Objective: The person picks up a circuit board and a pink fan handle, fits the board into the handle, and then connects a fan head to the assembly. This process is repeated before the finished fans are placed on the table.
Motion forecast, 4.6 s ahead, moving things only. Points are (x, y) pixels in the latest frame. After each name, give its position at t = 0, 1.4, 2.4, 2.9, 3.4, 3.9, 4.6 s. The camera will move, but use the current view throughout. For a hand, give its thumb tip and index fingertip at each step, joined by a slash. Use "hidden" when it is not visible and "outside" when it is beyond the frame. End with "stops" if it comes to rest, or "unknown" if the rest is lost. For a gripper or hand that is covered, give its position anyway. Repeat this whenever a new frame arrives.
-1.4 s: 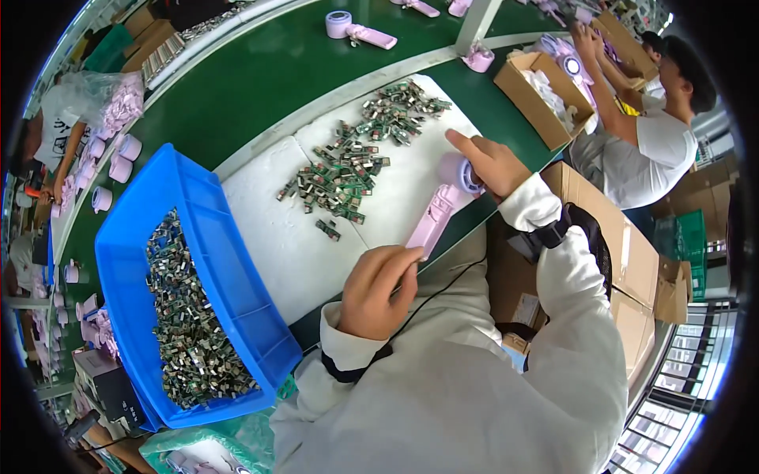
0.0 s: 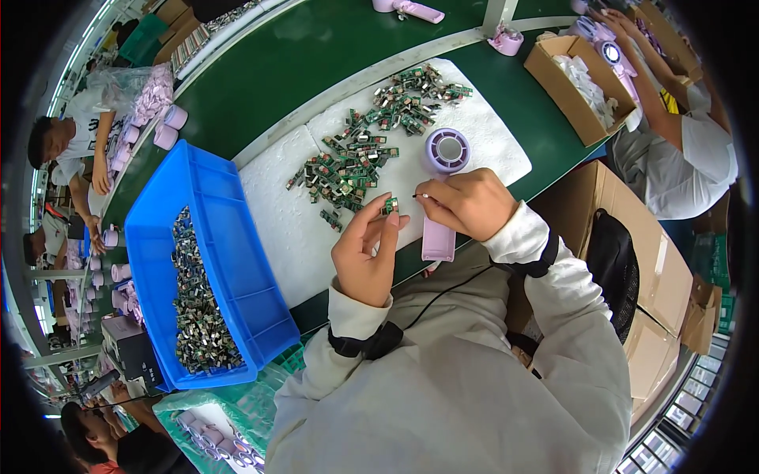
pink fan with open handle: (442, 190) (434, 221) (417, 218) (424, 221) (422, 220) (440, 201) (352, 20)
small green circuit board: (389, 206) (404, 227) (383, 224) (399, 228) (402, 228) (427, 215) hidden
left hand: (395, 220)/(390, 198) (397, 239)/(399, 216) (382, 241)/(383, 220) (395, 242)/(393, 220) (401, 248)/(394, 223) (364, 238)/(332, 215) (372, 229)/(357, 212)
right hand: (428, 205)/(429, 192) (425, 237)/(416, 229) (411, 241)/(402, 227) (419, 231)/(417, 222) (415, 237)/(412, 226) (446, 199)/(441, 190) (329, 24)/(335, 18)

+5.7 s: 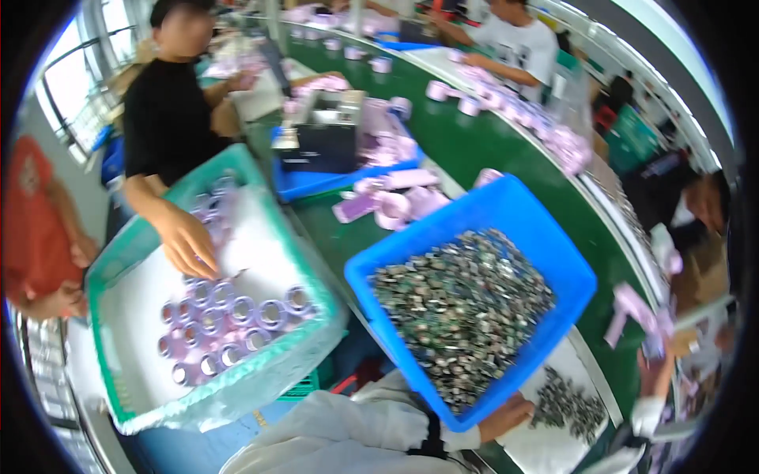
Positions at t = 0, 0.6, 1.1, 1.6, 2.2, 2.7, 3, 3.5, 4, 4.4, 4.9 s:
pink fan with open handle: (656, 334) (535, 438) (540, 455) (537, 448) (540, 450) (541, 449) (541, 445) (550, 445) (530, 448) (528, 455) (528, 454)
small green circuit board: hidden (514, 399) (515, 404) (510, 453) (510, 455) (507, 457) (509, 457) (514, 460) (530, 432) (525, 438) (524, 441)
left hand: (522, 414)/(528, 408) (504, 401)/(519, 398) (507, 409)/(520, 401) (506, 459)/(522, 453) (507, 462)/(523, 454) (505, 466)/(521, 457) (508, 465)/(524, 456) (511, 471)/(526, 463) (521, 439)/(540, 425) (513, 443)/(529, 432) (513, 444)/(530, 438)
right hand: (667, 343)/(661, 331) (577, 430)/(562, 434) (533, 457)/(545, 447) (527, 455)/(535, 441) (529, 452)/(534, 442) (533, 450)/(538, 443) (535, 443)/(540, 437) (538, 442)/(540, 438) (533, 446)/(537, 441) (527, 452)/(532, 447) (525, 454)/(530, 448)

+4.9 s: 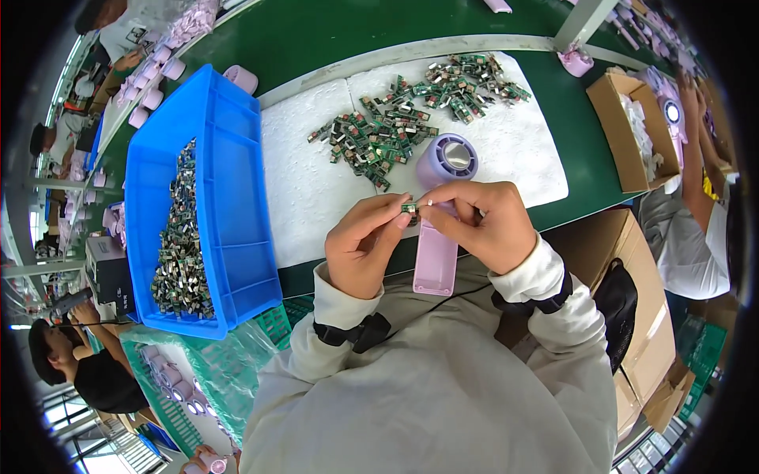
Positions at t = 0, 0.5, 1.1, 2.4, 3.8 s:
pink fan with open handle: (440, 211) (438, 215) (439, 208) (442, 210) outside
left hand: (404, 224)/(406, 199) (400, 232)/(409, 212) (401, 223)/(403, 196) (408, 233)/(414, 208) (369, 194)/(359, 168)
right hand: (433, 215)/(432, 202) (429, 221)/(429, 209) (439, 212)/(430, 200) (439, 224)/(437, 212) outside

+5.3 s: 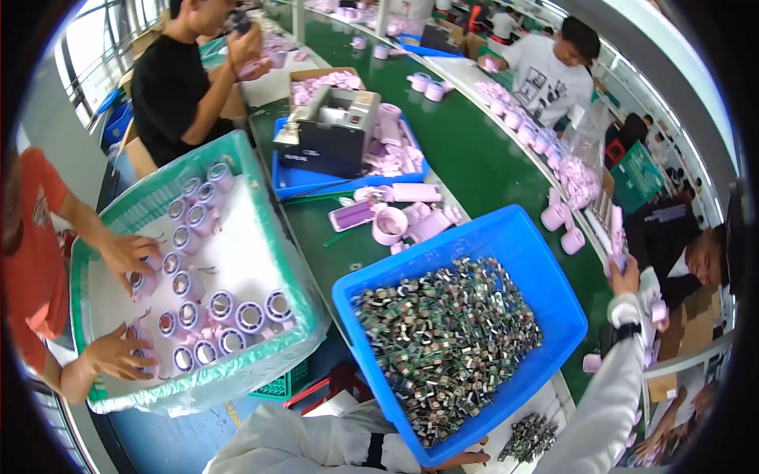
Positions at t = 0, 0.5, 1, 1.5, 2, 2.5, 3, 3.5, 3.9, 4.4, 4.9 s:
pink fan with open handle: (618, 243) outside outside outside outside outside outside outside outside outside outside
small green circuit board: hidden hidden (465, 472) outside outside outside (492, 464) (485, 466) (488, 462) (484, 471) outside
left hand: (471, 459)/(485, 451) (468, 455)/(482, 449) (460, 473)/(476, 467) outside outside outside (484, 472)/(501, 460) outside/(494, 467) (478, 469)/(495, 460) (475, 471)/(492, 465) outside
right hand: (608, 263)/(622, 252) outside outside outside outside outside outside outside outside outside outside

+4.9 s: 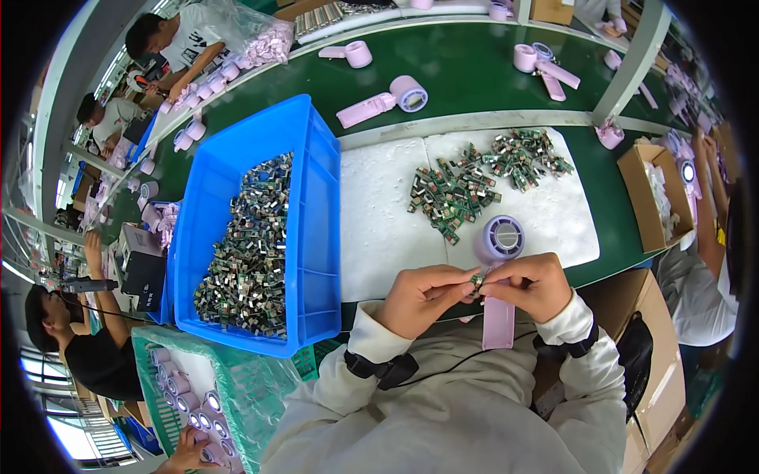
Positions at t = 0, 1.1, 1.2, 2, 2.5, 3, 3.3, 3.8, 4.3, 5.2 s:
pink fan with open handle: (500, 281) (493, 266) (493, 269) (493, 266) (493, 271) (495, 269) (495, 269) (497, 270) (489, 263) (497, 270)
small green circuit board: (477, 281) (476, 265) (476, 267) (469, 264) (467, 272) (471, 275) (474, 274) (478, 276) (475, 268) hidden
left hand: (462, 292)/(476, 274) (468, 279)/(475, 259) (468, 281)/(476, 260) (462, 279)/(467, 255) (460, 285)/(468, 262) (462, 286)/(470, 264) (462, 287)/(470, 265) (465, 290)/(474, 265) (464, 285)/(473, 262) (481, 288)/(484, 262)
right hand: (488, 288)/(488, 280) (490, 286)/(483, 277) (489, 289)/(482, 279) (489, 274)/(488, 263) (494, 287)/(492, 278) (495, 283)/(494, 274) (494, 283)/(494, 274) (497, 280)/(495, 274) (495, 274)/(492, 264) (494, 275)/(496, 268)

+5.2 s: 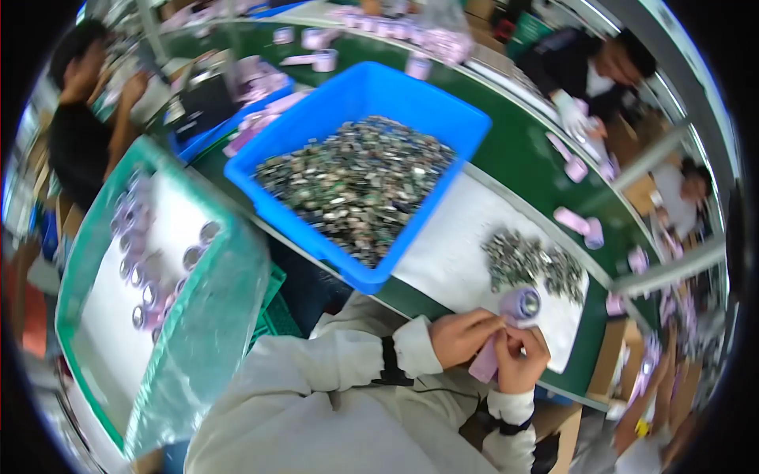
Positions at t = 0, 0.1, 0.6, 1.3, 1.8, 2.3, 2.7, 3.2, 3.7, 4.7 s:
pink fan with open handle: (503, 332) (504, 330) (588, 243) (549, 172) stops
pink fan with open handle: (581, 226) (581, 226) (581, 226) (581, 226) (638, 231) (537, 322) (520, 328) (489, 320) (485, 318) (479, 316)
small green circuit board: hidden hidden hidden hidden hidden (490, 287) (489, 315) (491, 312) (492, 301) (490, 299)
left hand: (484, 337)/(505, 319) (486, 337)/(505, 315) (484, 300)/(495, 278) (472, 287)/(478, 274) (476, 279)/(479, 273) (483, 285)/(486, 279) (485, 315)/(493, 307) (486, 321)/(487, 308) (487, 312)/(493, 295) (484, 307)/(493, 292)
right hand: (500, 334)/(505, 330) (505, 334)/(510, 329) (604, 232)/(599, 235) (570, 211)/(579, 204) (609, 230)/(611, 236) (540, 308)/(555, 308) (522, 332)/(530, 322) (506, 325)/(507, 316) (501, 323)/(505, 312) (497, 317)/(506, 314)

